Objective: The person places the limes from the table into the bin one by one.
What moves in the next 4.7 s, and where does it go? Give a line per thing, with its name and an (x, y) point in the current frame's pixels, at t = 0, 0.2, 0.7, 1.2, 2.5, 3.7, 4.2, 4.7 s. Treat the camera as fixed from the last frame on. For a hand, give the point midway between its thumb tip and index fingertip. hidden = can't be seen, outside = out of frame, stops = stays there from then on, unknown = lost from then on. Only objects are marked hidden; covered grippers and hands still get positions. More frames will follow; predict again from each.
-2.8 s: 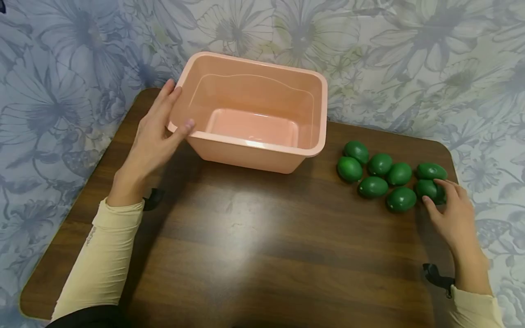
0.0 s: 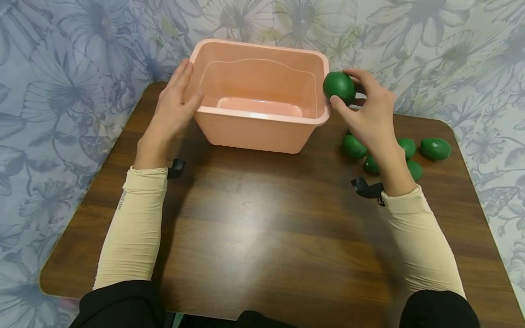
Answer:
green lime: (339, 87) (333, 84) (324, 68) (226, 100) stops
green lime: (436, 149) (436, 149) (436, 149) (436, 149) (434, 148) (439, 143) (435, 131) (418, 110)
right hand: (331, 85) (326, 82) (316, 65) (329, 76) (428, 129) (434, 137) (430, 124) (412, 104)

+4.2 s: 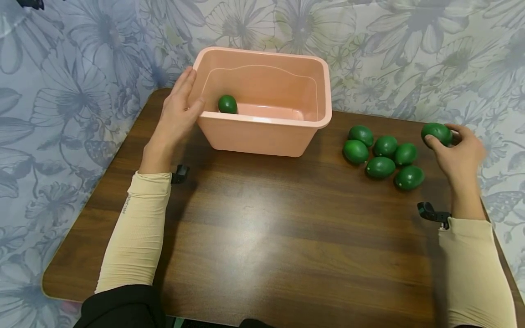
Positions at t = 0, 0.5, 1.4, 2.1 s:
green lime: (436, 136) (418, 114) (361, 79) (314, 67)
right hand: (430, 128) (411, 109) (353, 73) (305, 63)

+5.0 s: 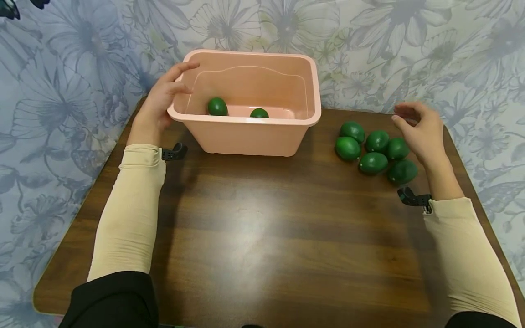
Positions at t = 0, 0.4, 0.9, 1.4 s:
right hand: (387, 110) (390, 132) (385, 142) (395, 135)

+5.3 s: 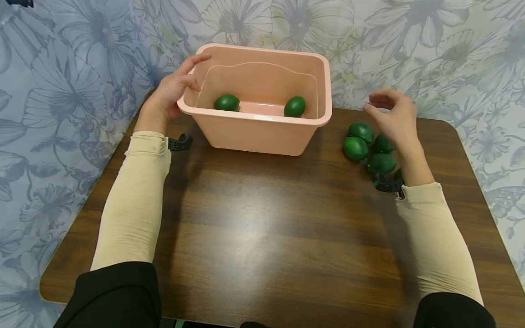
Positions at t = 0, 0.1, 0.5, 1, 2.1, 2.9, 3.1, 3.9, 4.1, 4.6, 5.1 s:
green lime: (383, 144) (383, 144) (383, 144) (388, 146) (401, 120) (382, 93) (373, 90) (332, 81) (282, 125) stops
right hand: (359, 101) (363, 103) (380, 117) (378, 136) (393, 111) (368, 83) (359, 78) (318, 70) (318, 71) (343, 86) (355, 102)

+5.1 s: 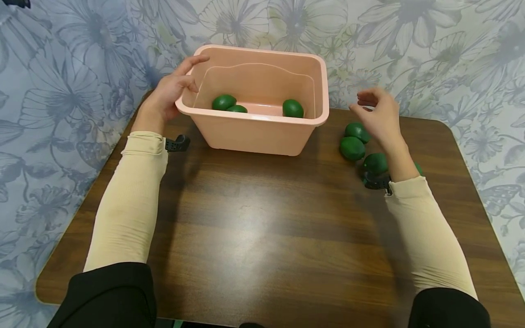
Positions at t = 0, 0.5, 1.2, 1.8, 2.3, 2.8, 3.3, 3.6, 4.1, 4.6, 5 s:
green lime: (356, 132) (356, 132) (354, 131) (360, 123) (357, 98) (343, 78) (327, 66) (324, 63) hidden hidden hidden
right hand: (347, 99) (350, 116) (346, 125) (351, 113) (349, 89) (335, 70) (319, 61) (313, 60) (321, 70) (336, 96) (340, 112)

